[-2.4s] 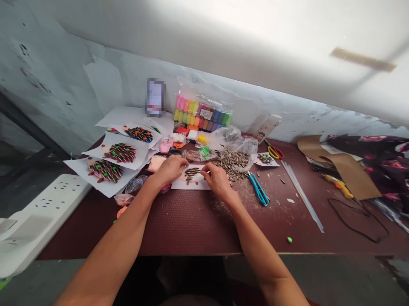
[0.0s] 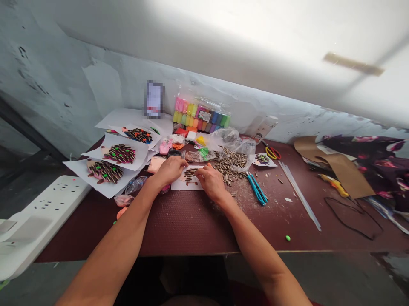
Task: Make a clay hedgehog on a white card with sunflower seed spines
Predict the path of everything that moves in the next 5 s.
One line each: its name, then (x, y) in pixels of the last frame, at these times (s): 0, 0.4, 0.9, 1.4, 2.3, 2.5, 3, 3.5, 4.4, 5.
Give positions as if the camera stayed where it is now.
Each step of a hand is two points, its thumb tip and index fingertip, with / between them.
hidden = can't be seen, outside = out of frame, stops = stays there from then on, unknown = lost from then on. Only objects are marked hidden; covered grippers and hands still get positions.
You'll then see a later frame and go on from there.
right hand: (197, 173)/(194, 177) (197, 174)/(193, 177) (197, 174)/(194, 178) (196, 174)/(193, 176) (197, 173)/(192, 176) (197, 173)/(192, 176) (210, 164)/(210, 165) (213, 165)/(212, 166) (213, 166)/(209, 167) (212, 171)/(212, 173)

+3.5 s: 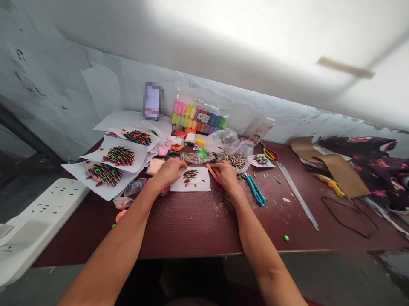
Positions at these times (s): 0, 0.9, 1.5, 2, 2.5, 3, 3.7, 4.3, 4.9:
sunflower seed: hidden (208, 166) (209, 173) (198, 173) (196, 176) (195, 176) (194, 177) hidden hidden
right hand: (212, 166)/(210, 167) (212, 167)/(208, 168) (211, 172)/(210, 175) (201, 173)/(196, 173) (200, 176)/(196, 180) (198, 176)/(194, 180) (196, 176)/(193, 181) (210, 169)/(209, 172) (219, 168)/(220, 167)

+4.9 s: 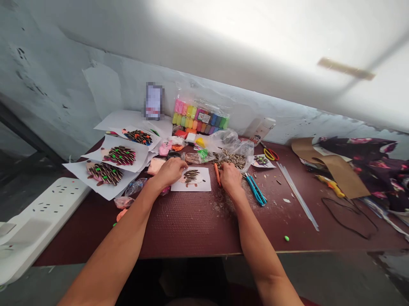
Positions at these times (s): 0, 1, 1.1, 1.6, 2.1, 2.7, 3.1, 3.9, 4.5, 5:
sunflower seed: hidden (202, 171) (199, 176) (196, 179) (196, 180) (194, 179) (194, 179) hidden hidden hidden
right hand: (220, 168)/(220, 168) (205, 172)/(201, 172) (202, 176)/(198, 177) (200, 179)/(196, 181) (198, 179)/(194, 182) (196, 179)/(193, 181) (196, 179)/(194, 180) (224, 173)/(221, 175) (221, 174)/(220, 176) (209, 170)/(205, 170)

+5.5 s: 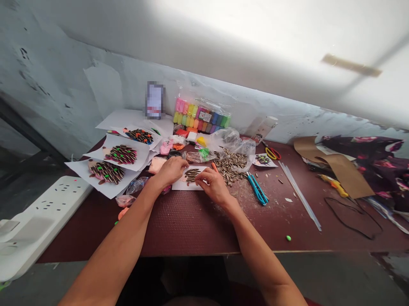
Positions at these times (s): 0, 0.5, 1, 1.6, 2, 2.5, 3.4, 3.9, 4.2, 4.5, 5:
left hand: (183, 166)/(188, 167) (183, 166)/(188, 167) (183, 166)/(188, 167) (183, 166)/(188, 167) (183, 166)/(189, 167) (186, 173)/(188, 173) (187, 176)/(187, 174) (180, 173)/(188, 173) (179, 173)/(188, 172) (179, 173)/(188, 172) (188, 175)/(188, 172)
right hand: (197, 180)/(195, 183) (197, 180)/(196, 184) (196, 180)/(195, 183) (196, 181)/(195, 183) (197, 180)/(196, 183) (197, 180)/(196, 183) (196, 180)/(195, 182) (197, 179)/(195, 183) (196, 179)/(195, 182) (196, 179)/(194, 181) (212, 170)/(209, 172)

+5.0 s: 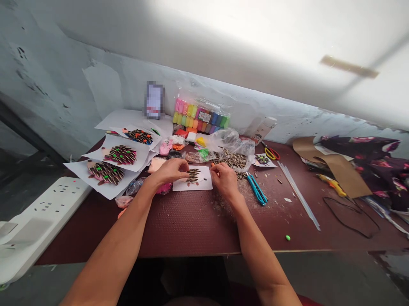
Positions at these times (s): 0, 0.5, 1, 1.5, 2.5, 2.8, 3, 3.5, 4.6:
left hand: (188, 175)/(187, 173) (189, 176)/(187, 173) (186, 173)/(188, 171) (182, 167)/(188, 168) stops
right hand: (212, 170)/(209, 172) (207, 179)/(205, 180) (209, 178)/(207, 178) (217, 170)/(215, 171) (224, 168)/(222, 169) (222, 163)/(218, 166) (215, 163)/(215, 171) (222, 170)/(222, 174) (213, 166)/(214, 170)

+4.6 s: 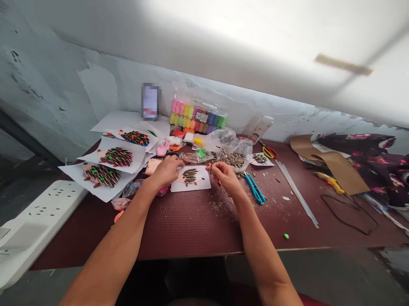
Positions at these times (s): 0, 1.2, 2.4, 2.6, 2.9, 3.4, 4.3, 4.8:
sunflower seed: (210, 167) (201, 171) (198, 172) (198, 172) hidden hidden hidden hidden
right hand: (210, 166)/(211, 170) (203, 171)/(200, 173) (201, 172)/(197, 173) (200, 172)/(197, 173) (213, 168)/(210, 168) (220, 171)/(217, 171) (205, 173)/(200, 174) (203, 174)/(198, 175)

